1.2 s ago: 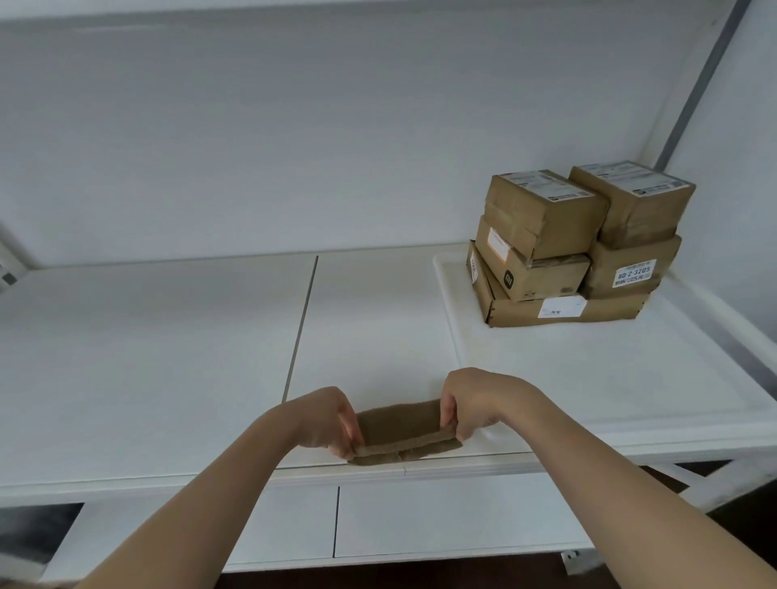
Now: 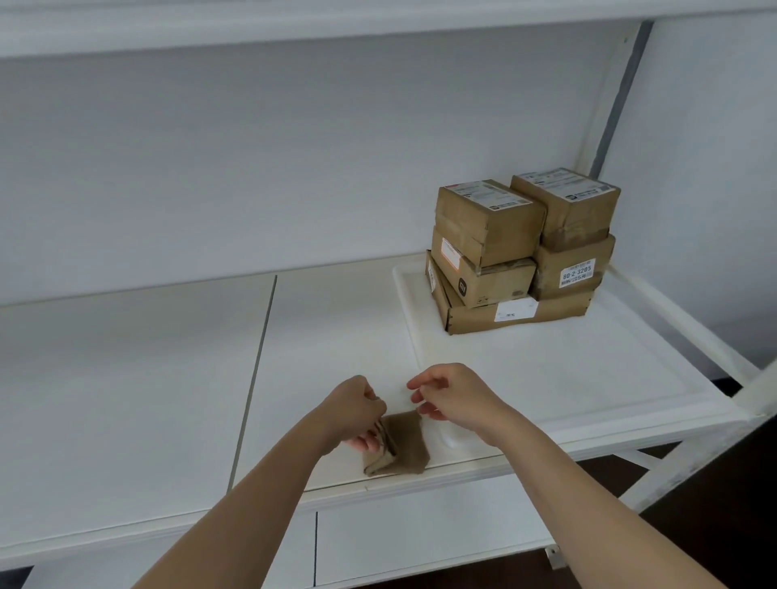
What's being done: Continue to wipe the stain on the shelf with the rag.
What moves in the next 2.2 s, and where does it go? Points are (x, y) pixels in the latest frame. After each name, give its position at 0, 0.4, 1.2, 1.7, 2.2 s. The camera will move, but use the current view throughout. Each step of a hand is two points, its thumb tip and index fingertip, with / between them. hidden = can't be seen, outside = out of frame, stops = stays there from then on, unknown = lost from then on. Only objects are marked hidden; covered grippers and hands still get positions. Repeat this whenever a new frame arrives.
brown cloth rag: (397, 443) (399, 442) (446, 371) (478, 384) (479, 387)
left hand: (380, 401)/(378, 403) (392, 409)/(376, 411) (445, 359)/(449, 359) (460, 388)/(463, 375) (427, 363)/(424, 358)
right hand: (427, 388)/(407, 386) (427, 410)/(414, 406) (458, 369)/(451, 369) (495, 391)/(482, 386) (523, 377)/(516, 375)

